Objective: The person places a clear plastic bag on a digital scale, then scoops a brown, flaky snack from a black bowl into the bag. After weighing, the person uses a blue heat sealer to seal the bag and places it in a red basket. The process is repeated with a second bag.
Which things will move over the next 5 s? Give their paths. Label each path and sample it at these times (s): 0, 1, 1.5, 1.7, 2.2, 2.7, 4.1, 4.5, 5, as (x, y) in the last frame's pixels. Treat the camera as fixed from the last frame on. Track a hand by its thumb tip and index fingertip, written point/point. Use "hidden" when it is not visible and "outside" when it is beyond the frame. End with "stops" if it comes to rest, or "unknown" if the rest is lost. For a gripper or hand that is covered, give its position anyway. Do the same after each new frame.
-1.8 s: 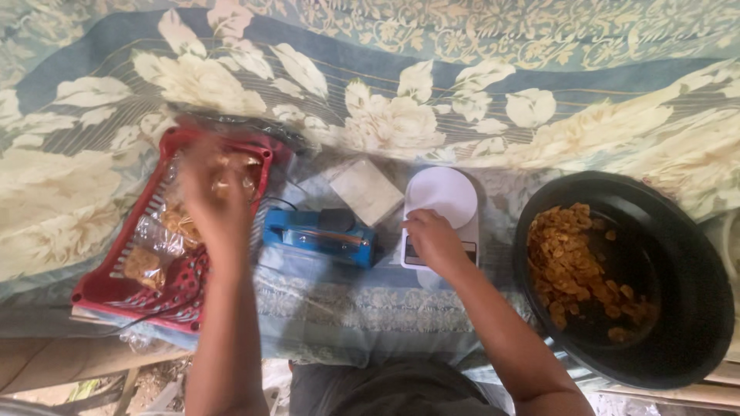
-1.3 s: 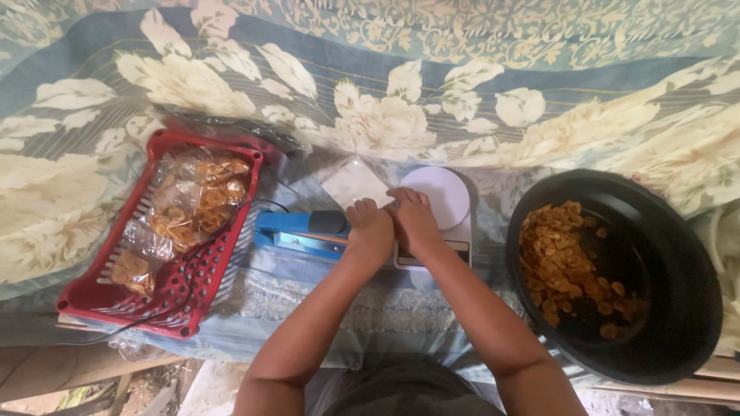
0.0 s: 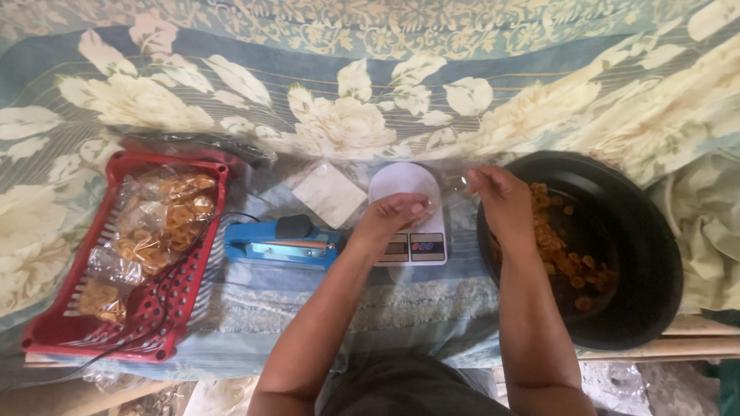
small clear plastic bag: (445, 194) (464, 212) (472, 209) (470, 208) (463, 209) (447, 202) (453, 202) (452, 200) (458, 201)
left hand: (418, 206)/(425, 199) (450, 219)/(446, 209) (453, 212)/(465, 197) (451, 214)/(463, 198) (457, 212)/(465, 193) (444, 201)/(449, 181) (445, 201)/(447, 180) (445, 200)/(447, 180) (449, 198)/(452, 177)
right hand: (473, 174)/(470, 174) (481, 222)/(476, 199) (534, 227)/(535, 217) (538, 228)/(539, 222) (488, 211)/(492, 207) (538, 177)/(534, 174) (549, 213)/(555, 210) (537, 201)/(545, 205) (508, 183)/(509, 178)

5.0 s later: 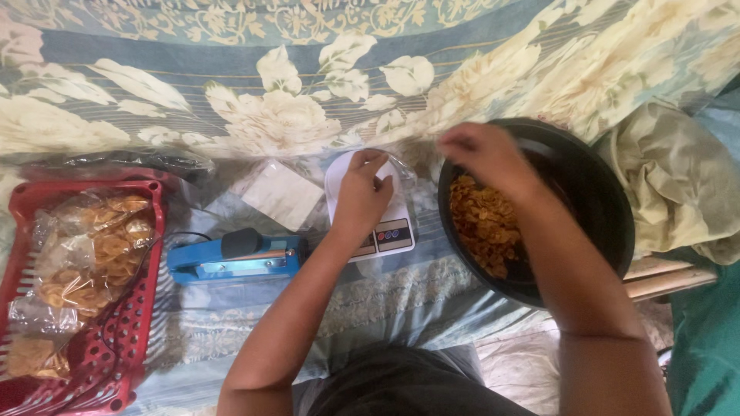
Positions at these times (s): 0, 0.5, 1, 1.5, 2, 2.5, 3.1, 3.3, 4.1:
small clear plastic bag: (399, 181) (393, 176) (392, 183) (408, 192) (394, 185) (400, 186) (409, 193) (399, 185) (393, 185)
golden snack chip: hidden hidden hidden hidden hidden (473, 169) (415, 181) hidden hidden
left hand: (389, 180)/(388, 158) (387, 174)/(384, 151) (382, 182)/(380, 159) (404, 195)/(403, 172) (386, 184)/(383, 161) (391, 189)/(390, 165) (404, 191)/(403, 168) (390, 186)/(388, 164) (384, 185)/(381, 164)
right hand: (444, 153)/(444, 148) (504, 187)/(511, 181) (512, 214)/(515, 203) (455, 181)/(461, 175) (462, 177)/(463, 169) (478, 169)/(472, 165) (417, 177)/(412, 166) (449, 169)/(445, 164) (499, 187)/(486, 185)

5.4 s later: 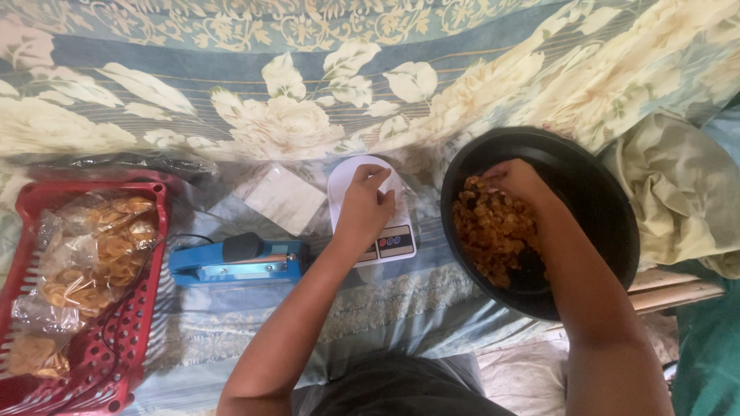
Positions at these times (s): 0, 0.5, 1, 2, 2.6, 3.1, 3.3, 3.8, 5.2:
small clear plastic bag: (400, 195) (400, 196) (400, 196) (401, 198) (403, 197) (410, 202) (414, 205) (392, 199) (398, 199)
golden snack chip: hidden hidden hidden hidden hidden (476, 186) (429, 190) hidden hidden
left hand: (391, 194)/(390, 173) (392, 195)/(391, 174) (392, 197)/(390, 175) (392, 195)/(393, 174) (395, 195)/(397, 176) (405, 200)/(404, 177) (405, 200)/(407, 178) (383, 190)/(382, 168) (390, 192)/(388, 173)
right hand: (492, 181)/(489, 176) (485, 195)/(475, 189) (479, 206)/(472, 195) (431, 171)/(426, 167) (482, 195)/(483, 190) (484, 191)/(483, 187) (437, 191)/(436, 186) (479, 178)/(485, 171) (478, 182)/(483, 178)

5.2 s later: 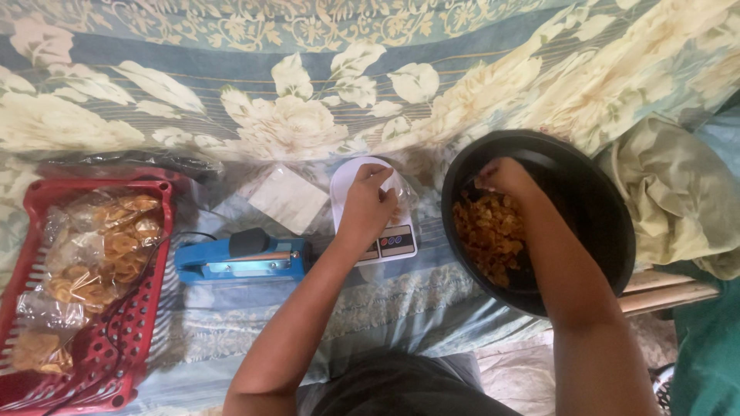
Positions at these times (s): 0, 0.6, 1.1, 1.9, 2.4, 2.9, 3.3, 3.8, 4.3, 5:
golden snack chip: (480, 183) (465, 158) hidden hidden hidden hidden hidden hidden hidden hidden
right hand: (478, 183)/(482, 180) (461, 165)/(470, 153) (475, 158)/(477, 147) (498, 197)/(494, 189) (499, 193)/(495, 181) (505, 240)/(498, 234) (500, 207)/(504, 202) (525, 217)/(526, 209) (516, 193)/(512, 189) (459, 186)/(463, 186)

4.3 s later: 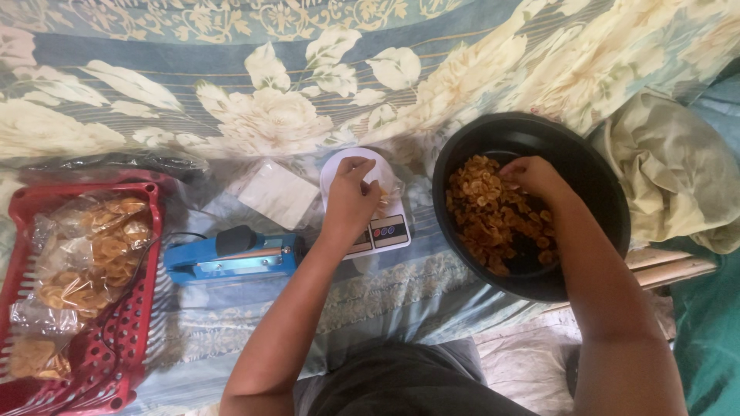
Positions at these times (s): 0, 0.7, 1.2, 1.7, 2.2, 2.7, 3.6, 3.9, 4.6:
right hand: (507, 177)/(503, 173) (446, 174)/(451, 173) (457, 148)/(457, 146) (479, 217)/(474, 206) (497, 182)/(495, 166) (465, 200)/(463, 196) (473, 197)/(470, 193) (481, 197)/(480, 194) (463, 174)/(457, 165)

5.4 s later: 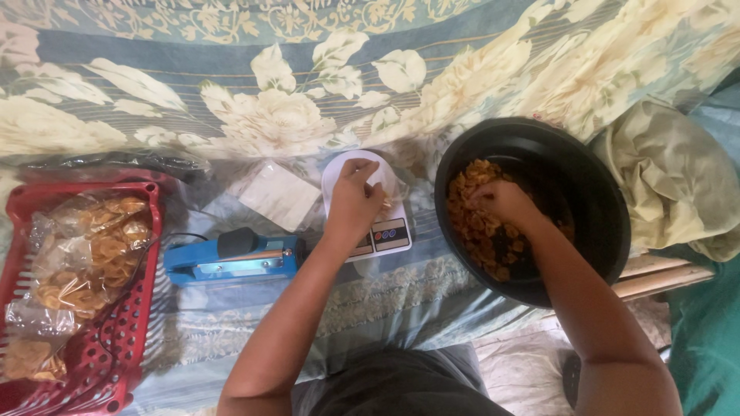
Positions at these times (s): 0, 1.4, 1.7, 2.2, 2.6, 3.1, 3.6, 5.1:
small clump of golden snack chips: hidden hidden hidden hidden (491, 185) (494, 183) (491, 164) (386, 163)
left hand: (379, 185)/(379, 163) (374, 181)/(373, 158) (376, 183)/(376, 159) (378, 187)/(376, 164) (375, 186)/(374, 164) (375, 185)/(374, 164) (375, 185)/(373, 162) (368, 175)/(372, 163)
right hand: (476, 202)/(473, 198) (484, 219)/(489, 212) (478, 227)/(486, 220) (477, 222)/(483, 216) (492, 188)/(491, 181) (503, 172)/(500, 167) (498, 169)/(500, 158) (393, 165)/(387, 152)

